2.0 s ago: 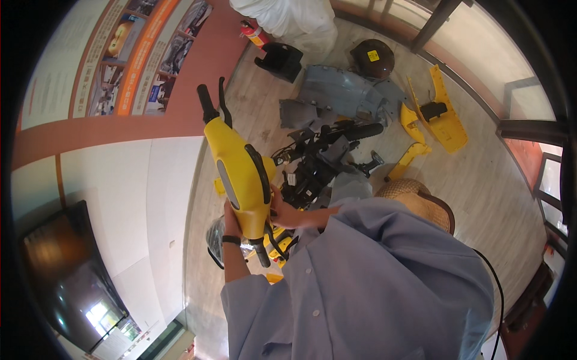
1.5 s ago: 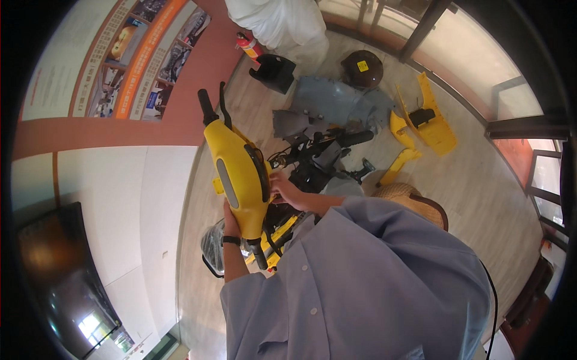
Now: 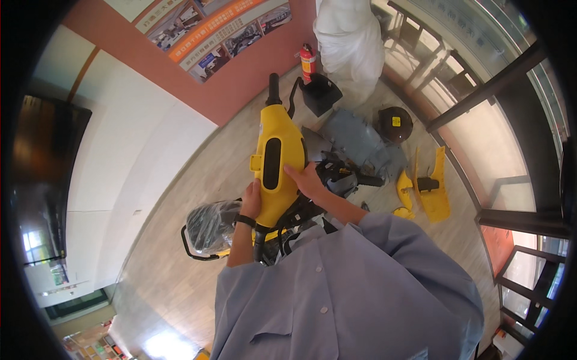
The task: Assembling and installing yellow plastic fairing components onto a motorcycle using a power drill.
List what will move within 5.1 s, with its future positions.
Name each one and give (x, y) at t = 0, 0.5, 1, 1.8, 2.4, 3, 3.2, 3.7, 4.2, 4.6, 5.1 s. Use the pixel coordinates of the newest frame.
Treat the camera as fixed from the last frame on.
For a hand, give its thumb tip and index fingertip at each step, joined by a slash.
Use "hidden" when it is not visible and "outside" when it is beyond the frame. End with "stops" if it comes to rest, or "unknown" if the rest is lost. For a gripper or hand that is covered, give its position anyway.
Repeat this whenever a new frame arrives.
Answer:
yellow plastic handlebar cover: (279, 164) (284, 162) (293, 159) (291, 163) (289, 166) (277, 171) (276, 171) (274, 171) (281, 174) (288, 165) (283, 161)
left hand: (256, 179)/(262, 182) (264, 186)/(263, 177) (268, 182)/(268, 183) (276, 178)/(285, 190) (277, 184)/(287, 199) (267, 201)/(281, 211) (264, 199)/(279, 206) (270, 201)/(279, 211) (275, 194)/(284, 210) (283, 187)/(291, 196) (283, 204)/(284, 209)
right hand: (284, 167)/(302, 165) (296, 146)/(307, 153) (276, 118)/(292, 124) (276, 114)/(288, 99) (276, 122)/(283, 118) (277, 138)/(282, 132) (278, 132)/(282, 129) (273, 140)/(276, 135) (270, 176)/(278, 167) (270, 189)/(282, 182) (269, 197)/(281, 186)

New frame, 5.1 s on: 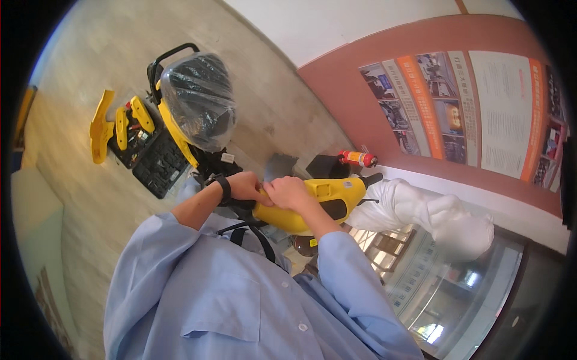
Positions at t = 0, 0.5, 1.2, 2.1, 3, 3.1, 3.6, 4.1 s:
yellow plastic handlebar cover: (311, 198) (311, 194) (300, 193) (299, 192) (303, 193) (303, 194) (302, 200) (304, 210)
left hand: (268, 206)/(252, 198) (259, 195)/(247, 187) (257, 190)/(248, 183) (276, 169)/(261, 168) (276, 168)/(265, 169) (277, 168)/(265, 170) (288, 176)/(270, 178) (292, 209)/(290, 222)
right hand: (267, 184)/(276, 190) (261, 179)/(269, 181) (331, 171)/(327, 169) (327, 169)/(330, 171) (292, 164)/(296, 165) (292, 162)/(300, 166) (298, 164)/(305, 171) (312, 191)/(314, 191)

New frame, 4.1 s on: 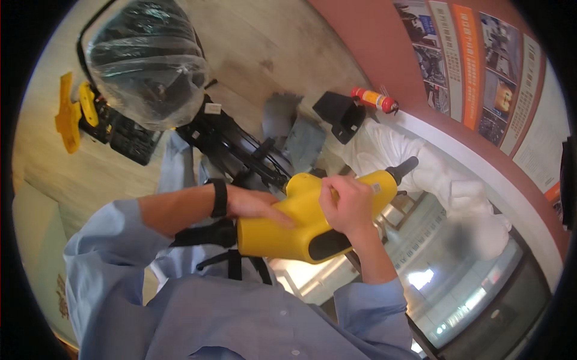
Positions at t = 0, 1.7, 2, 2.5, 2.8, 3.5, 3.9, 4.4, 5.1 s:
left hand: (294, 228)/(291, 226) (322, 199)/(306, 203) (326, 204)/(304, 200) (324, 201)/(303, 201) (324, 202)/(305, 199) (324, 196)/(306, 196) (326, 194)/(307, 194) (301, 232)/(289, 216) (294, 250)/(298, 217)
right hand: (324, 191)/(327, 188) (335, 219)/(333, 194) (331, 219)/(329, 193) (334, 219)/(328, 193) (335, 219)/(329, 193) (338, 219)/(328, 194) (336, 216)/(331, 192) (333, 220)/(329, 195) (361, 206)/(357, 192)

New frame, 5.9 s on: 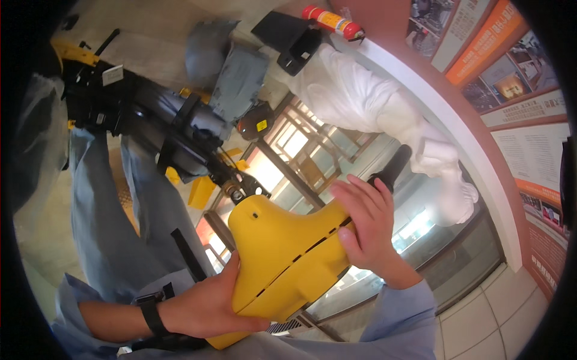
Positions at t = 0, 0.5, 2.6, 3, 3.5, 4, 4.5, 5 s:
yellow plastic handlebar cover: (287, 259) (295, 254) (190, 233) (205, 243) (226, 245) (220, 238) (191, 259) (221, 253)
left hand: (269, 327)/(250, 248) (271, 328)/(252, 252) (56, 287)/(50, 241) (95, 329)/(49, 253) (123, 342)/(68, 263) (114, 329)/(72, 267) unknown
right hand: (343, 226)/(341, 194) (374, 216)/(386, 207) (351, 228)/(309, 199) (346, 238)/(323, 187) (342, 243)/(336, 191) (340, 249)/(326, 194) (329, 255)/(310, 204) (325, 261)/(301, 210)

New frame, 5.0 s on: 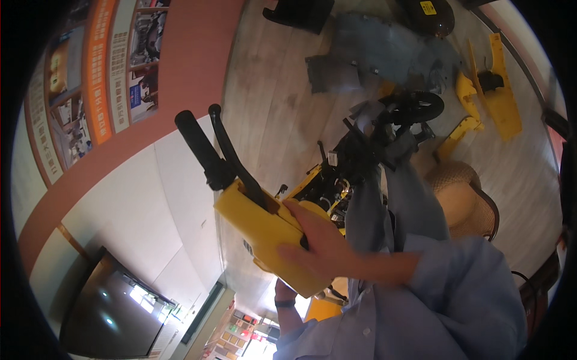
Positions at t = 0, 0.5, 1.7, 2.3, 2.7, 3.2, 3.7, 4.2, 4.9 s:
yellow plastic handlebar cover: (273, 241) (276, 228) (281, 232) (276, 227) (271, 226) (279, 239) (268, 241) stops
left hand: (282, 276)/(292, 262) (273, 256)/(283, 244) (259, 244)/(270, 227) (259, 243)/(270, 225) (258, 246)/(266, 229) (228, 242)/(251, 228) (214, 235)/(242, 194) (210, 239)/(241, 194) (213, 239)/(242, 201)
right hand: (280, 249)/(287, 204) (268, 225)/(271, 193) (255, 219)/(274, 196) (275, 246)/(297, 203) (285, 246)/(301, 204) (289, 247)/(303, 209) (285, 268)/(301, 223) (286, 269)/(301, 225) (277, 259)/(284, 219)

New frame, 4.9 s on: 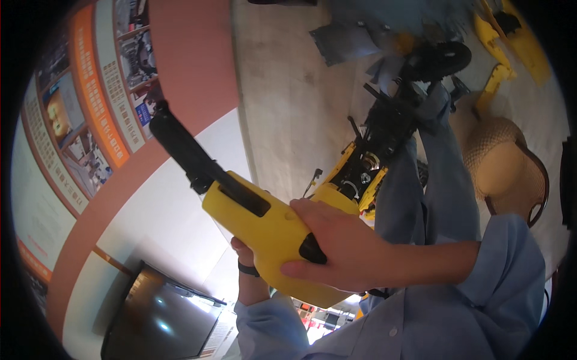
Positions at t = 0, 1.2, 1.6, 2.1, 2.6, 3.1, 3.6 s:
yellow plastic handlebar cover: (279, 238) (314, 234) (333, 243) (323, 259) (320, 244) stops
left hand: (222, 244)/(252, 198) (270, 226)/(294, 166) (261, 241)/(303, 184) (270, 249)/(309, 186) (341, 295)/(376, 257) (343, 296)/(374, 264) (343, 291)/(368, 264)
right hand: (284, 267)/(296, 215) (319, 229)/(330, 162) (267, 212)/(234, 96) (255, 195)/(256, 188) (241, 194)/(249, 184) (274, 212)/(276, 197) (282, 211)/(277, 199)

